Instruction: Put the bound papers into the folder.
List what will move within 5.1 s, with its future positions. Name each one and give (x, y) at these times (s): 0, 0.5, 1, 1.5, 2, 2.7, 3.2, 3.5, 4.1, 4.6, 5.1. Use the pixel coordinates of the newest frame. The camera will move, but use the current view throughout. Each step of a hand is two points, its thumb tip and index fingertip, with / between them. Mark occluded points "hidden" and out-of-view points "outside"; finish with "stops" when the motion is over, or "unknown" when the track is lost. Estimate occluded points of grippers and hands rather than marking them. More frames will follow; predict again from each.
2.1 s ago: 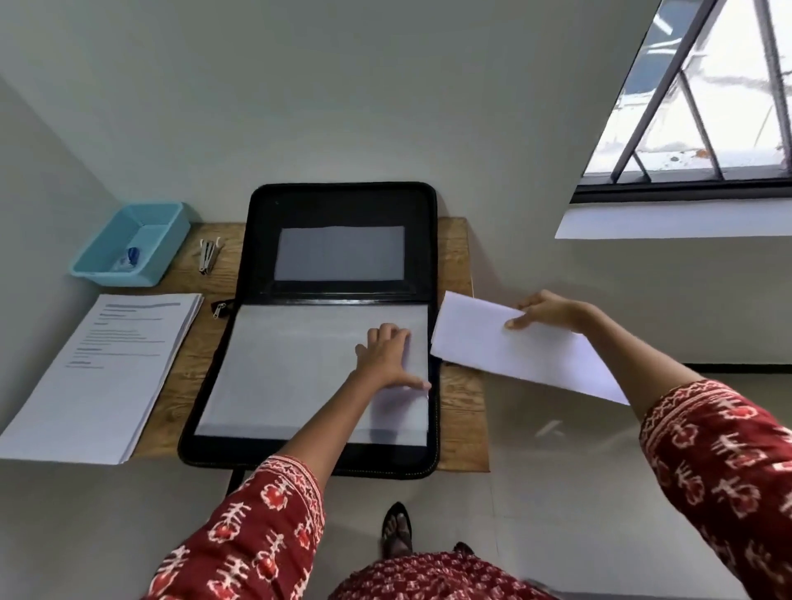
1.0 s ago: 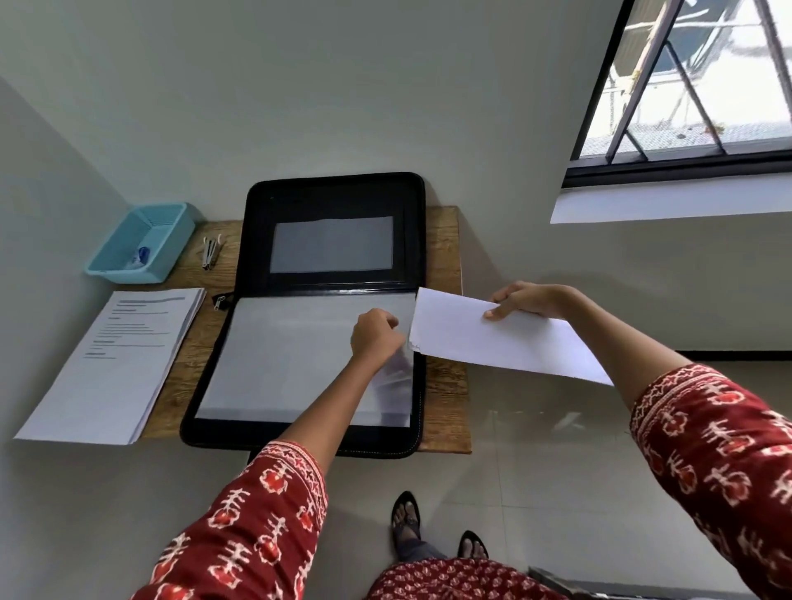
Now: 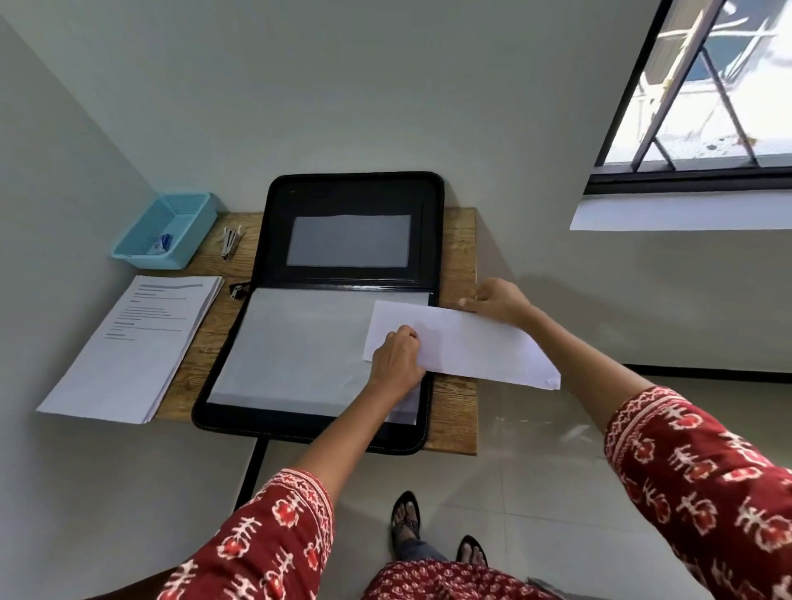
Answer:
bound papers with dark bands marked 2701: (460, 344) (450, 342) (408, 344) (403, 354) (392, 352) (399, 337) (398, 342) (390, 348) stops
left hand: (418, 358)/(414, 339) (421, 351)/(416, 340) (418, 325)/(421, 304) (411, 339)/(379, 307) (409, 367)/(374, 312) (402, 373)/(373, 314) (416, 376)/(383, 320) (414, 384)/(387, 324) (360, 371)/(310, 322) (361, 387)/(313, 341) (360, 389)/(309, 358)
right hand: (459, 302)/(469, 299) (540, 342)/(514, 330) (492, 336)/(470, 326) (482, 331)/(467, 324) (472, 324)/(464, 305) (459, 301)/(462, 306) (424, 311)/(428, 287) (416, 332)/(412, 305) (380, 345)/(379, 308) (362, 344)/(357, 302) (375, 339)/(368, 305)

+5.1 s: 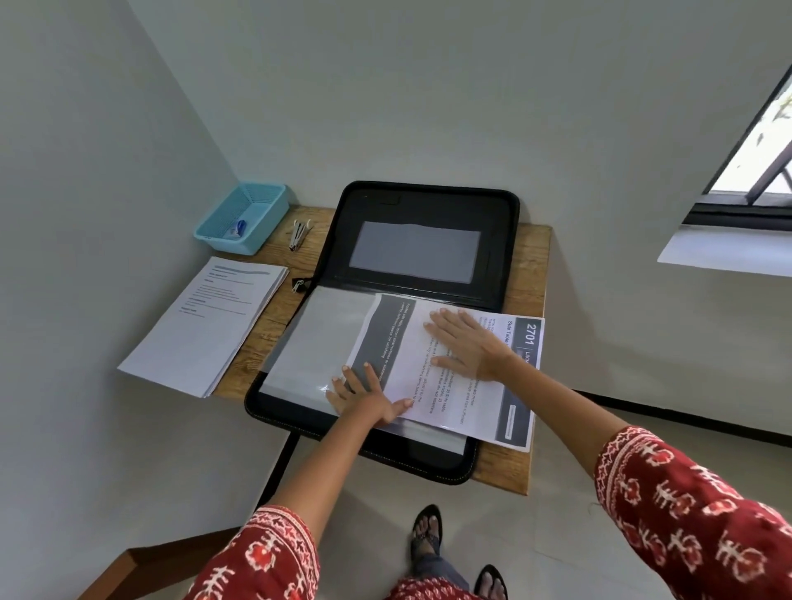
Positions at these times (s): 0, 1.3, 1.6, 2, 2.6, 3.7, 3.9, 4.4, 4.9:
bound papers with dark bands marked 2701: (445, 366) (442, 370) (418, 363) (398, 360) (386, 357) (359, 354) (353, 356) stops
left hand: (409, 402)/(361, 362) (399, 377)/(363, 345) (399, 358)/(377, 319) (388, 356)/(380, 316) (382, 360)/(381, 321) (340, 344)/(348, 316) (335, 347)/(333, 319) (307, 367)/(304, 325) (351, 332)/(355, 304)
right hand: (432, 354)/(427, 317) (529, 347)/(537, 326) (503, 340)/(512, 316) (503, 348)/(502, 345) (489, 350)/(482, 343) (370, 336)/(389, 308) (401, 342)/(427, 318) (395, 364)/(431, 339) (356, 328)/(374, 304)

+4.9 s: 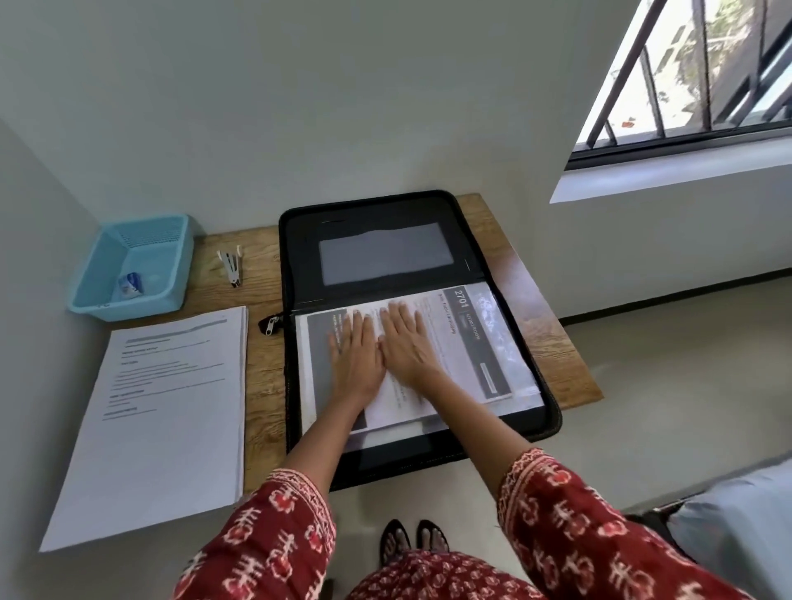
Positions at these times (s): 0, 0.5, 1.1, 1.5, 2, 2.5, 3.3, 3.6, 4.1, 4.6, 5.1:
black zip folder with clear sleeves: (401, 314) (401, 314) (401, 314) (401, 314) (401, 314) (401, 314) (455, 332) (452, 336) (446, 333) stops
bound papers with dark bands marked 2701: (402, 361) (402, 361) (402, 361) (397, 354) (384, 274) (460, 265) stops
bound white papers with thin grey header: (158, 413) (158, 413) (158, 413) (158, 413) (158, 413) (158, 413) (158, 413) (158, 413) (158, 413) (187, 412) (200, 387)
left hand: (378, 339)/(363, 311) (379, 354)/(352, 322) (414, 439)/(382, 369) (390, 395)/(380, 390) (349, 242)/(358, 230) (351, 333)/(298, 322) (391, 315)/(369, 295) (379, 356)/(346, 307) (151, 422)/(126, 408) (119, 404)/(86, 394) (126, 329)/(109, 322)
right hand: (382, 333)/(386, 303) (424, 330)/(438, 301) (436, 351)/(445, 321) (429, 333)/(430, 322) (415, 237)/(413, 224) (411, 280)/(418, 252) (484, 321)/(505, 298) (477, 322)/(498, 306) (265, 348)/(251, 355) (207, 321)/(214, 304) (241, 290)/(240, 293)

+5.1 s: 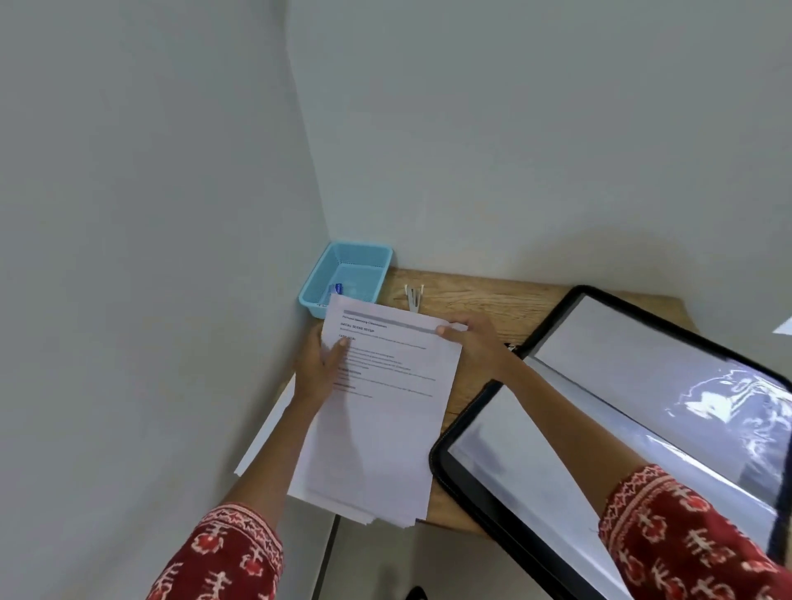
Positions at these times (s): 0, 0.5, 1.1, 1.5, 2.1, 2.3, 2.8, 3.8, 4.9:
bound white papers with thin grey header: (381, 402) (481, 302) (555, 354) (710, 472) outside outside outside outside outside
left hand: (349, 335)/(335, 323) (411, 246)/(416, 254) (466, 332)/(465, 332) (671, 381)/(678, 383) outside/(721, 535) (738, 553)/(731, 533) (712, 560)/(715, 584) (759, 596)/(785, 567) (754, 521)/(753, 495)
right hand: (437, 331)/(433, 332) (521, 289)/(530, 271) (612, 346)/(612, 331) (780, 462)/(783, 448) outside outside outside outside outside

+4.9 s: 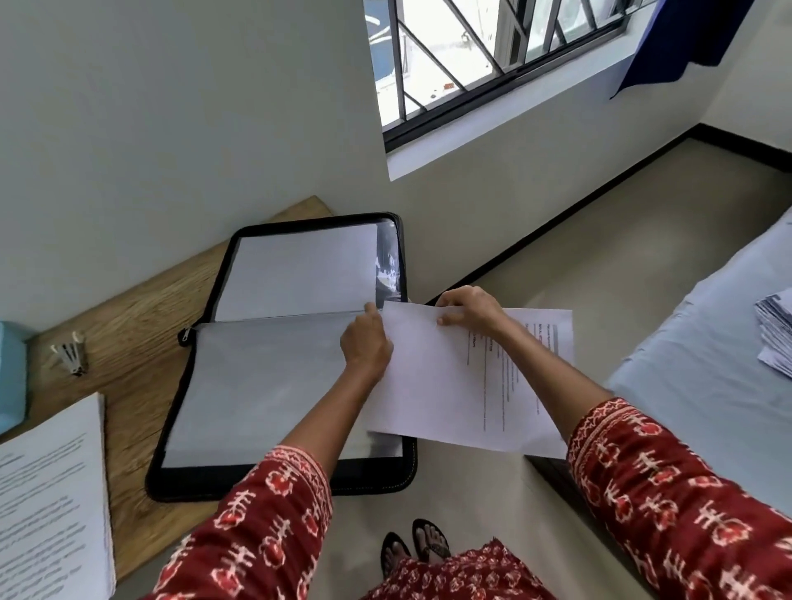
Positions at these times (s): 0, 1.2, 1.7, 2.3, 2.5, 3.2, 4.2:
bound white papers with thin grey header: (470, 375) (464, 357) (447, 372) (439, 374) (434, 376) (424, 378) (393, 372)
left hand: (374, 330)/(370, 313) (374, 339)/(371, 309) (325, 360)/(289, 341) (330, 392)/(321, 393) (348, 406)/(339, 400) (359, 417)/(348, 418) (366, 430)/(377, 428)
right hand: (439, 320)/(439, 311) (425, 302)/(426, 299) (419, 313)/(423, 312) (412, 314)/(426, 312) (409, 312)/(412, 306) (400, 316)/(404, 300) (469, 338)/(462, 340)

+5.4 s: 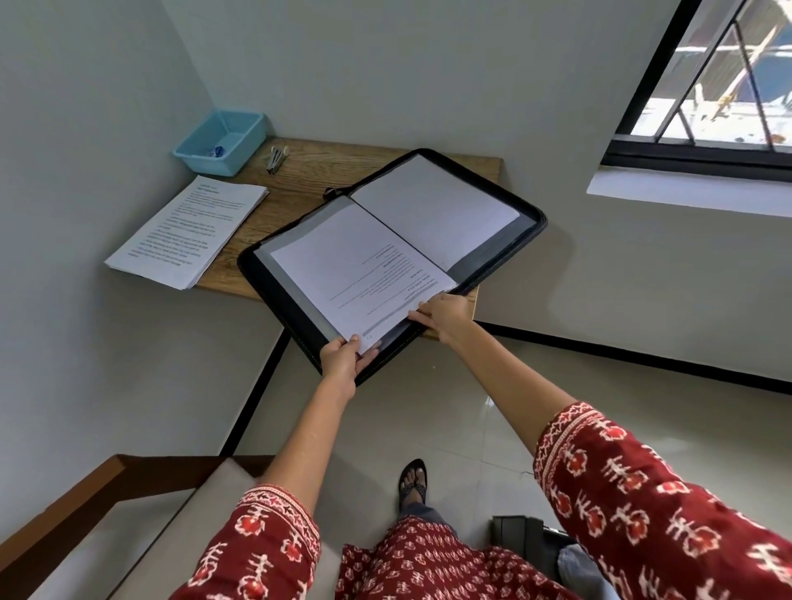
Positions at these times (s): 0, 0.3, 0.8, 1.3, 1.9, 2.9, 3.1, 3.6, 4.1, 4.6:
bound white papers with thin grey header: (360, 272) (359, 268) (355, 264) (350, 247) (434, 215) (438, 221) stops
left hand: (356, 337)/(361, 336) (356, 337)/(362, 337) (356, 333)/(361, 333) (342, 274)/(355, 279) (373, 243)/(377, 233) (394, 223)/(387, 203) (410, 230)/(406, 208) (398, 255)/(369, 242) (224, 256)/(197, 245) (148, 254)/(122, 264)
right hand: (432, 319)/(445, 283) (436, 331)/(436, 287) (427, 305)/(429, 317) (396, 271)/(389, 265) (521, 219)/(546, 207) (469, 213)/(495, 205) (445, 215)/(467, 204) (447, 235)/(447, 194) (282, 230)/(271, 218) (229, 190)/(241, 175)

